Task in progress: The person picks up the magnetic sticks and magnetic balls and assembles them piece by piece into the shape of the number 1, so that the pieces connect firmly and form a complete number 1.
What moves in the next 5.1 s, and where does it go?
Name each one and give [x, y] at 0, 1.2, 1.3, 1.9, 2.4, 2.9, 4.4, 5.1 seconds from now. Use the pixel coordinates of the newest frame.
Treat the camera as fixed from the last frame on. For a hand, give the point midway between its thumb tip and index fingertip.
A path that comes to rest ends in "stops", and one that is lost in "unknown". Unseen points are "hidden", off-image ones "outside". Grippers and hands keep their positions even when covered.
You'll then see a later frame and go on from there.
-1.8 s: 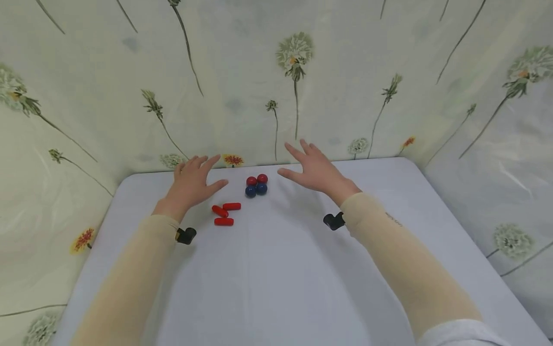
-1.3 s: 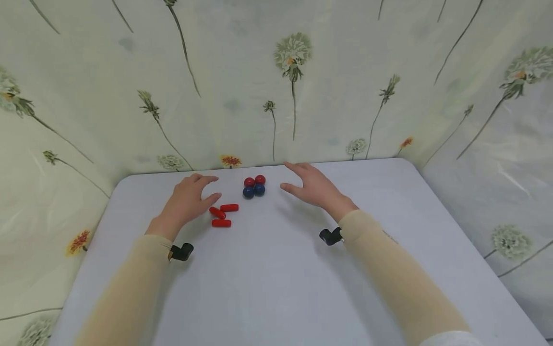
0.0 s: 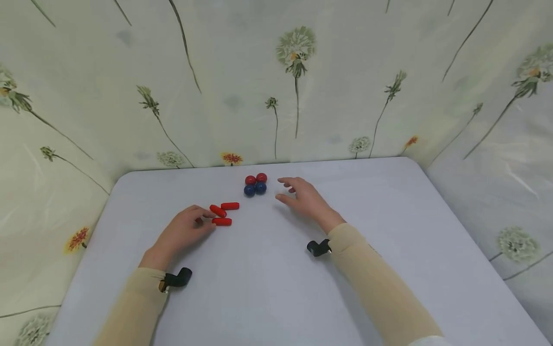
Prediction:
blue magnetic ball: [261, 188] [261, 188] [261, 188] [259, 188] [260, 189] [266, 191] [278, 194] [278, 193]
right hand: [288, 188] [277, 186] [277, 186] [272, 186] [270, 188] [276, 190] [287, 192] [287, 191]

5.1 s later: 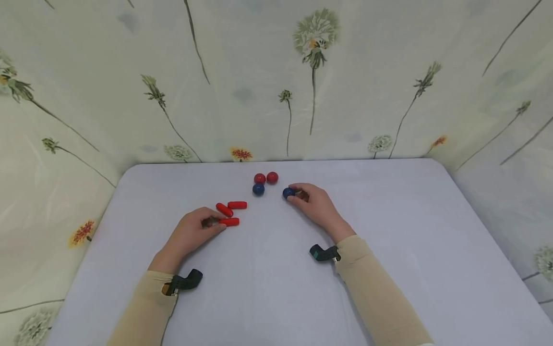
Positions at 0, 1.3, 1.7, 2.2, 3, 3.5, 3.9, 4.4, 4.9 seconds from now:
red magnetic stick: [229, 222] [231, 222] [237, 224] [245, 223] [256, 220] [264, 215] [270, 212] [273, 210] [276, 209]
left hand: [237, 222] [240, 225] [245, 226] [253, 227] [263, 223] [271, 219] [278, 216] [281, 214] [283, 212]

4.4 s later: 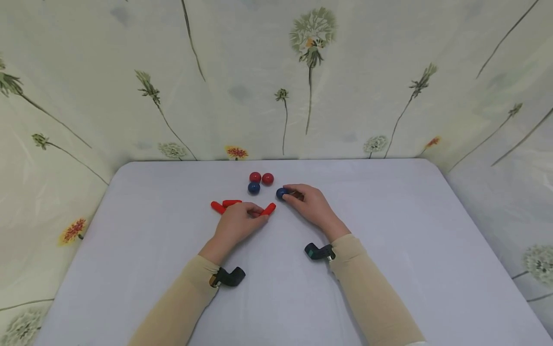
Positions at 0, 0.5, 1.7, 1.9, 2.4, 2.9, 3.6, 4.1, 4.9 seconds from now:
left hand: [277, 213] [279, 212] [283, 211] [283, 211] [284, 211] [284, 211] [278, 204] [257, 187] [262, 186]

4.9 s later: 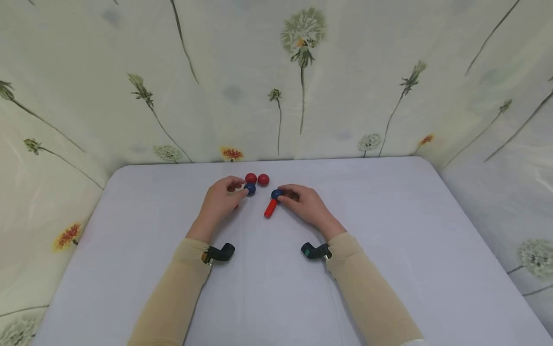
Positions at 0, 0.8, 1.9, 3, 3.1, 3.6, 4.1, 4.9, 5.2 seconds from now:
blue magnetic ball: [250, 189] [249, 187] [248, 188] [252, 211] [252, 212] [254, 222] [255, 224] [258, 223] [260, 222]
left hand: [257, 186] [263, 186] [262, 188] [266, 209] [266, 211] [266, 220] [268, 222] stops

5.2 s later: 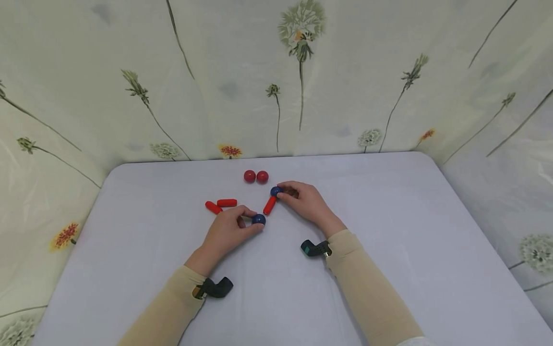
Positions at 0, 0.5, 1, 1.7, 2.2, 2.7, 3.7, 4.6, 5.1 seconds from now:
left hand: [270, 219] [272, 218] [273, 218] [271, 218] [273, 217] [273, 217] [264, 209] [224, 197] [226, 201]

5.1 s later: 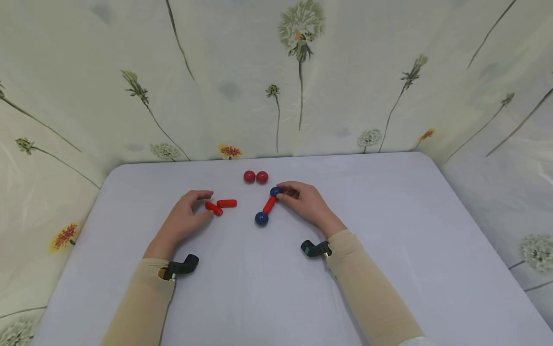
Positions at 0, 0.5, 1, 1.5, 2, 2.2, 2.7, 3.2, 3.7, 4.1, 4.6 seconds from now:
red magnetic stick: [213, 209] [213, 210] [213, 211] [214, 212] [215, 212] [215, 212] [216, 214] [231, 219] [241, 225] [247, 226] [249, 228]
left hand: [226, 201] [227, 205] [229, 210] [230, 211] [230, 213] [230, 214] [232, 213] [243, 217] [253, 223] [258, 226] [261, 227]

